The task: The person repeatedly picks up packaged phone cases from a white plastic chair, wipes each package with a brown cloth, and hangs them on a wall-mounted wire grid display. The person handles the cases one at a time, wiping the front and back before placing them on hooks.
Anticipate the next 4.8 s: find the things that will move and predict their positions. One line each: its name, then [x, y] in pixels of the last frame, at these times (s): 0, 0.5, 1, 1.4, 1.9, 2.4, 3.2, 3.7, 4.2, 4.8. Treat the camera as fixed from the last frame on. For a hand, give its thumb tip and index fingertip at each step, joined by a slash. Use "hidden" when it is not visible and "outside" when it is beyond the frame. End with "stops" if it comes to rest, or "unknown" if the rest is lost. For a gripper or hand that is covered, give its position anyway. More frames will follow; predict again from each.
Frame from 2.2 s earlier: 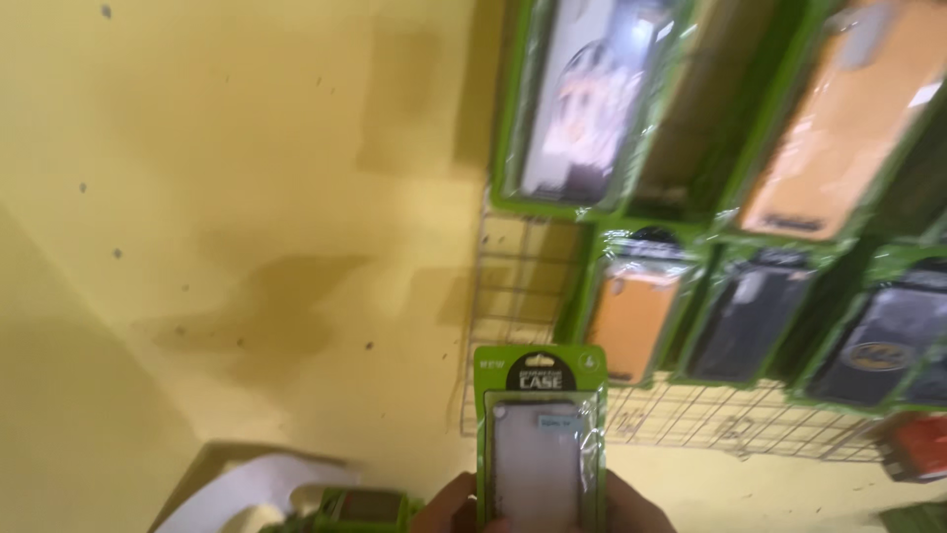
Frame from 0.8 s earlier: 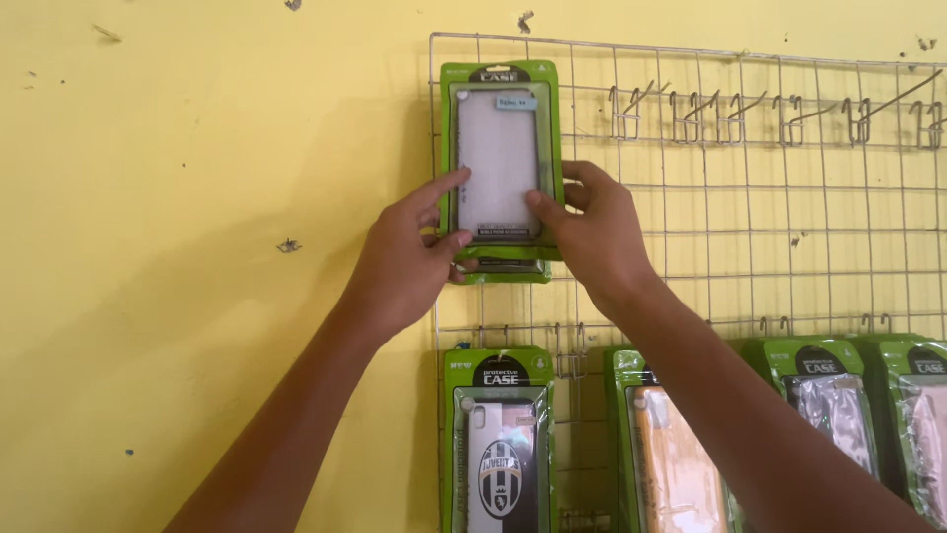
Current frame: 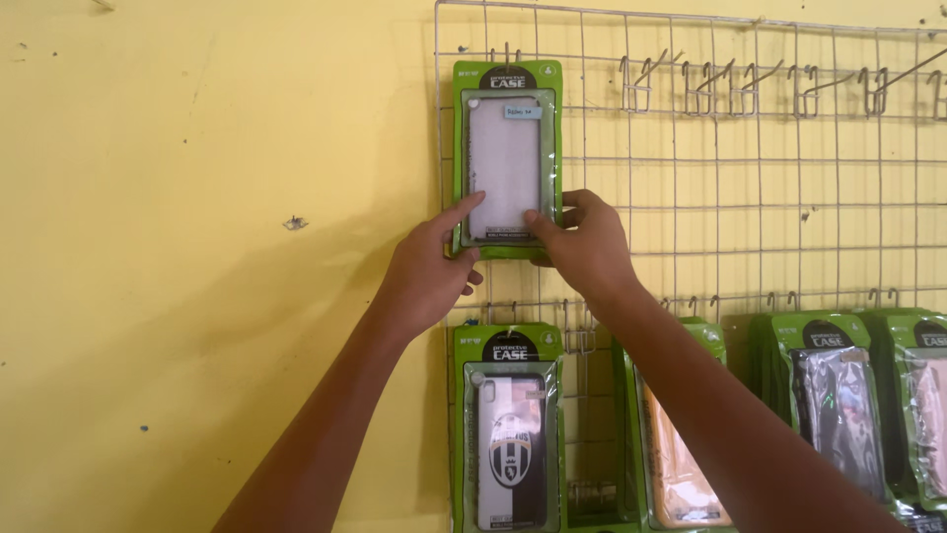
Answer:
frosted white phone case in green package: [506, 160] [506, 255] hidden hidden hidden hidden hidden hidden hidden hidden
left hand: [476, 253]/[482, 194] [378, 420]/[375, 363] outside outside unknown
right hand: [530, 216]/[554, 203] [510, 336]/[533, 293] outside outside outside outside outside outside outside outside

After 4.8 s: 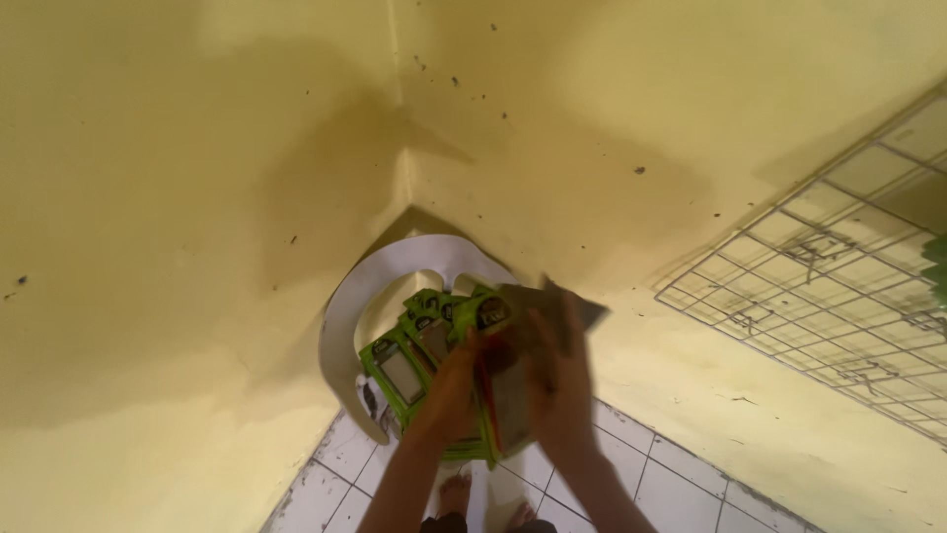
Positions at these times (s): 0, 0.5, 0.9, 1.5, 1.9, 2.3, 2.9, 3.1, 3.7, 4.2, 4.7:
red-edged phone case with pink label in green package: [500, 378] [480, 412] [470, 388] [470, 351] [522, 359] [498, 351] [491, 371] [464, 373] [434, 364] [372, 401] [402, 423]
brown cloth: [550, 318] [479, 326] [548, 318] [547, 419] [554, 377] [513, 374] [471, 331] [454, 379] [450, 434] [456, 408] [441, 354]
left hand: [472, 331]/[507, 334] [443, 353]/[471, 367] [412, 342]/[460, 342] [404, 308]/[445, 306] [487, 335]/[449, 298] [459, 315]/[479, 322] [437, 314]/[469, 305] [415, 314]/[451, 310] [378, 319]/[413, 311] [328, 375]/[358, 364] [372, 398]/[398, 398]
right hand: [539, 364]/[538, 322] [491, 347]/[490, 318] [527, 356]/[521, 336] [563, 404]/[562, 386] [537, 400]/[544, 382] [519, 409]/[519, 367] [470, 388]/[453, 339] [463, 437]/[441, 391] [467, 492]/[426, 449] [455, 393]/[452, 376] [424, 368]/[427, 339]

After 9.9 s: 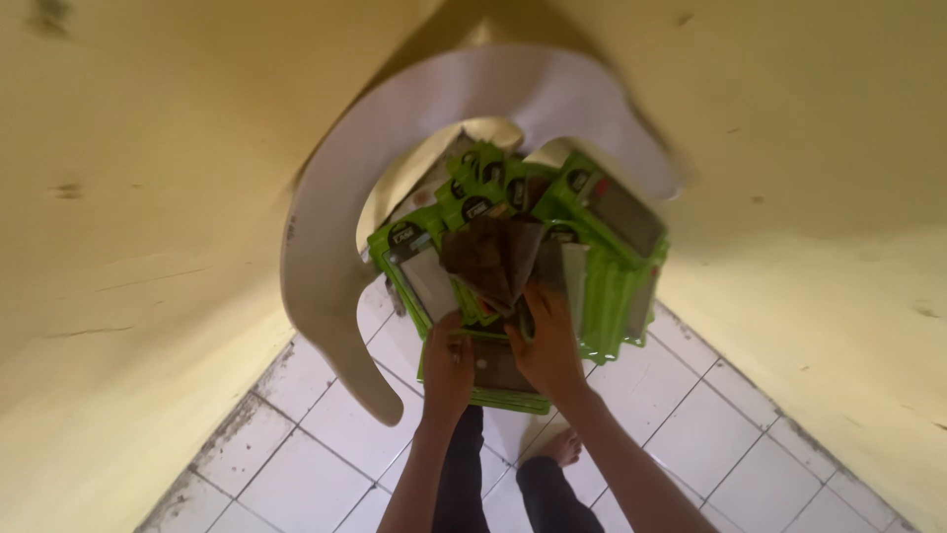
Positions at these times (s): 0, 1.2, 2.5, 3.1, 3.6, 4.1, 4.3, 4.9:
red-edged phone case with beige label in green package: [482, 227] [496, 234] outside outside hidden hidden hidden hidden
brown cloth: [493, 261] [533, 254] hidden hidden hidden hidden hidden hidden
left hand: [465, 341]/[456, 312] [489, 272]/[480, 272] outside/[888, 465] unknown
right hand: [509, 328]/[524, 287] [529, 297]/[554, 242] unknown

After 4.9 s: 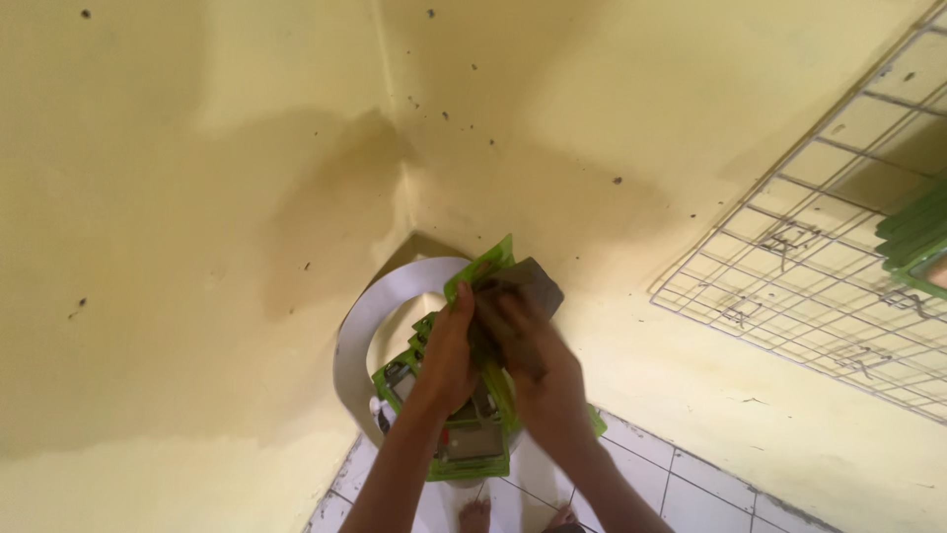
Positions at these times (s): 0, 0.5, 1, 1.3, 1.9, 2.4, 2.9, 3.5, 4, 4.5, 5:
red-edged phone case with beige label in green package: [491, 326] [494, 356] [492, 348] [452, 342] [418, 321] [402, 401] [433, 452] [580, 376] [851, 325] hidden hidden
brown cloth: [518, 303] [509, 293] [434, 282] [437, 295] [452, 371] [463, 362] [429, 379] [457, 368] stops
left hand: [458, 287]/[490, 275] [452, 284]/[491, 287] [434, 268]/[472, 266] [402, 260]/[450, 268] [371, 266]/[406, 260] [362, 373]/[384, 374] [395, 425]/[414, 427] [578, 370]/[548, 328] [782, 377]/[796, 328] unknown
right hand: [512, 353]/[517, 300] [524, 319]/[509, 275] [438, 329]/[410, 269] [464, 372]/[406, 341] [464, 426]/[444, 408] [465, 380]/[468, 364] [437, 394]/[436, 373] [593, 392]/[598, 372] [877, 400]/[886, 351] unknown

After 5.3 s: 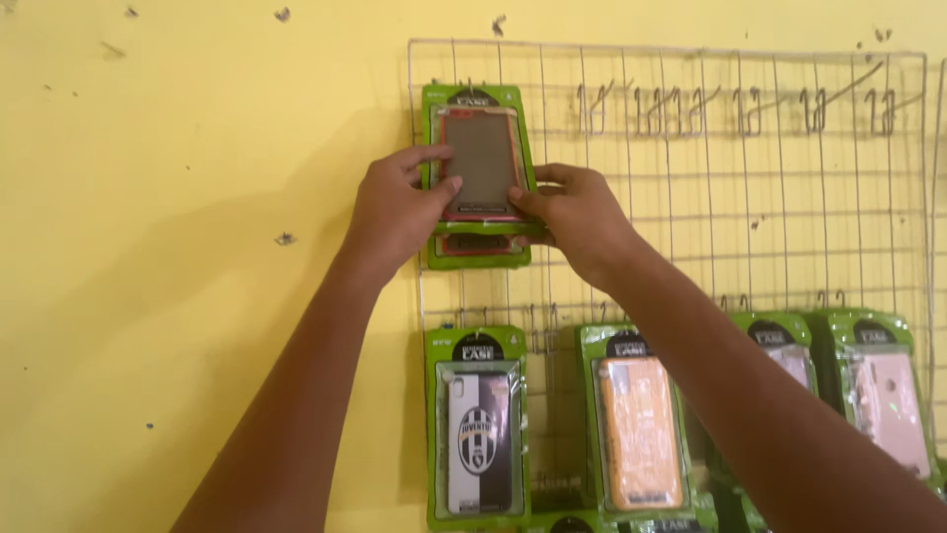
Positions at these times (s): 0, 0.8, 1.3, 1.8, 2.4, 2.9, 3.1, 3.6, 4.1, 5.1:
red-edged phone case with beige label in green package: [479, 158] [471, 183] hidden hidden hidden hidden hidden hidden hidden hidden
left hand: [457, 182]/[445, 151] [419, 326]/[369, 259] outside outside outside outside outside outside outside outside
right hand: [513, 190]/[514, 181] [513, 318]/[513, 305] outside outside outside outside outside outside outside outside

